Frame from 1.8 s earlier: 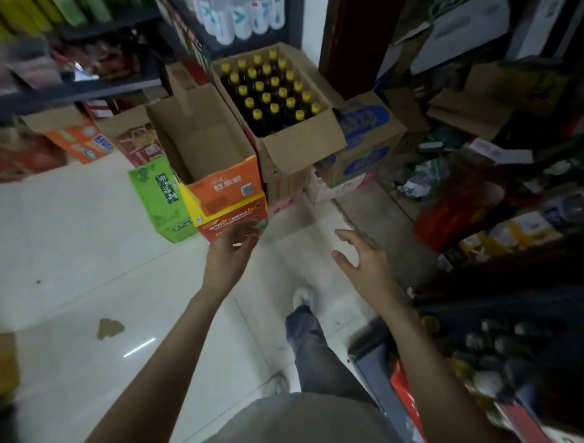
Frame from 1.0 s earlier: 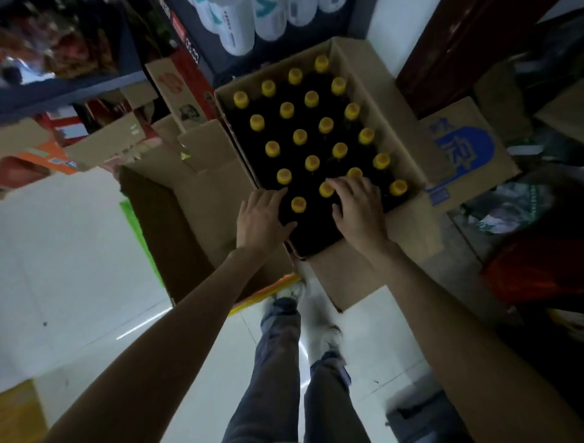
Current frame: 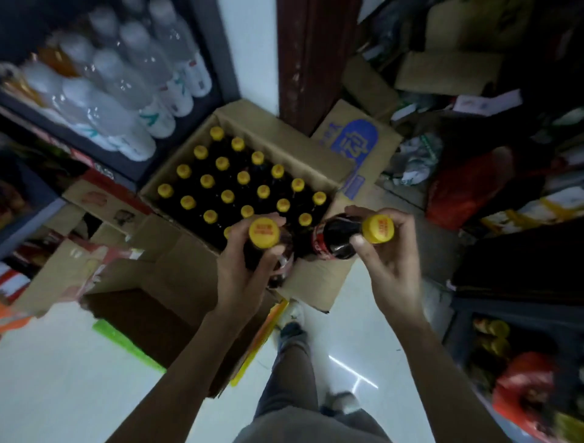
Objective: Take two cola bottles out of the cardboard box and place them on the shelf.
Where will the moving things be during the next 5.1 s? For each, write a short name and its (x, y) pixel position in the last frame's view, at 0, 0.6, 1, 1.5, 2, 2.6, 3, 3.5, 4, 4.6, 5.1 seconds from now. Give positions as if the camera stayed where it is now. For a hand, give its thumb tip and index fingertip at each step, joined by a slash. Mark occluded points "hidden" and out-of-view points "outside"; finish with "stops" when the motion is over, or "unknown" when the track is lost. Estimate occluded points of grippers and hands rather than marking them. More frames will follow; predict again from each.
yellow-capped cola bottle: (272, 254) outside outside hidden hidden hidden hidden hidden hidden hidden hidden
yellow-capped cola bottle: (339, 237) outside outside hidden hidden hidden hidden hidden hidden hidden hidden
left hand: (279, 239)/(276, 216) outside unknown
right hand: (352, 233)/(368, 217) outside unknown

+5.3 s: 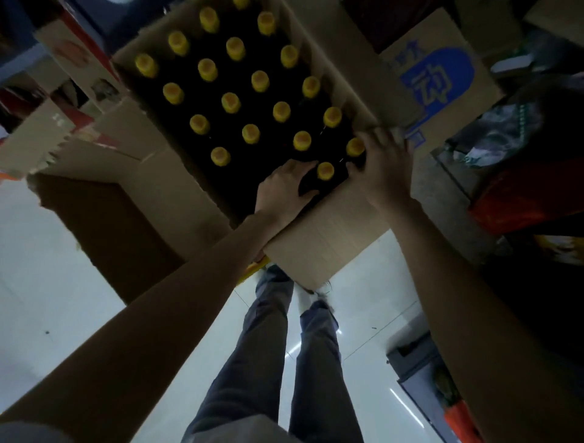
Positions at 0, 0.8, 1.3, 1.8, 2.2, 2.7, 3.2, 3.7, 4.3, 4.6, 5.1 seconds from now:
yellow-capped cola bottle: (322, 180) (273, 173) (388, 348) outside hidden hidden hidden hidden hidden hidden hidden
yellow-capped cola bottle: (350, 156) (362, 130) outside outside outside hidden hidden hidden hidden hidden hidden
left hand: (315, 188)/(314, 158) (281, 174)/(280, 141) (439, 315)/(420, 243) outside unknown
right hand: (350, 163)/(359, 137) (373, 123)/(400, 115) outside outside unknown

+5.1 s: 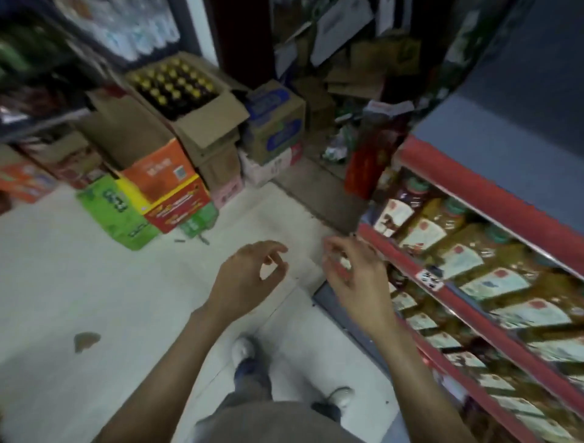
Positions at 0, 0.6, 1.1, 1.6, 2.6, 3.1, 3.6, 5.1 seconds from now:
yellow-capped cola bottle: (165, 110) (165, 110) (165, 110) (165, 110) (142, 43) (165, 60) (205, 173) hidden
yellow-capped cola bottle: (188, 96) (188, 96) (188, 96) (188, 96) (182, 46) (206, 99) (235, 240) hidden
left hand: (289, 263)/(289, 250) (155, 165)/(156, 159) (139, 99)/(137, 98) (162, 106)/(159, 96) (139, 30)/(149, 44) (177, 45)/(189, 58) (235, 160)/(243, 164) unknown
right hand: (326, 255)/(321, 241) (207, 163)/(211, 152) (179, 90)/(181, 87) (193, 107)/(201, 96) (174, 41)/(190, 39) (213, 81)/(226, 80) (250, 220)/(271, 222) unknown

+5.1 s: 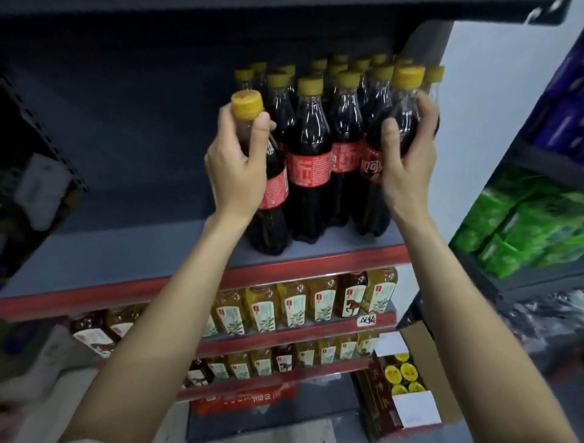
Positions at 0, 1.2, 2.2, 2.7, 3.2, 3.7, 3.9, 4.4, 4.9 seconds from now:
left hand: (258, 114)/(256, 116) (85, 247)/(88, 226) outside outside outside outside outside outside outside
right hand: (389, 120)/(411, 100) (164, 241)/(164, 218) outside outside outside outside outside outside outside

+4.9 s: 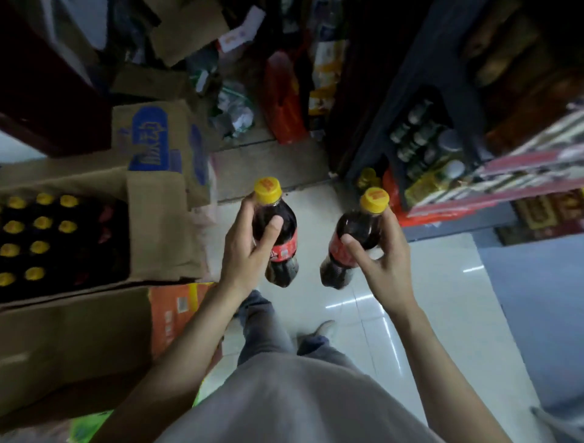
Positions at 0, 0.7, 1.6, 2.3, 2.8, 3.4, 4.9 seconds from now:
yellow-capped cola bottle: (277, 237) outside outside outside outside hidden hidden
yellow-capped cola bottle: (351, 241) outside outside outside outside hidden hidden
left hand: (276, 215)/(272, 196) outside unknown
right hand: (345, 236)/(364, 203) outside unknown

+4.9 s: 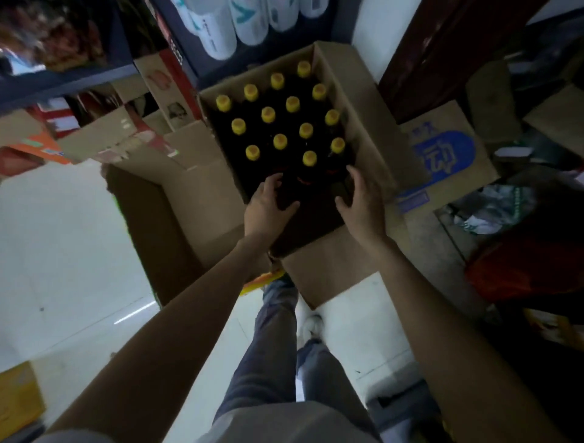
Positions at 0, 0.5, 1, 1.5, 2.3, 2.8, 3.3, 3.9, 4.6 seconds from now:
yellow-capped cola bottle: (308, 172) (309, 172) (312, 149) (458, 319) outside hidden hidden hidden hidden
yellow-capped cola bottle: (335, 160) (335, 160) (368, 151) (512, 436) outside hidden hidden hidden hidden
left hand: (296, 203)/(278, 176) (317, 180)/(298, 158) (326, 169)/(305, 133) (451, 347)/(478, 284) unknown
right hand: (336, 197)/(349, 166) (324, 174)/(340, 147) (342, 169)/(381, 142) (456, 395)/(516, 401) outside unknown

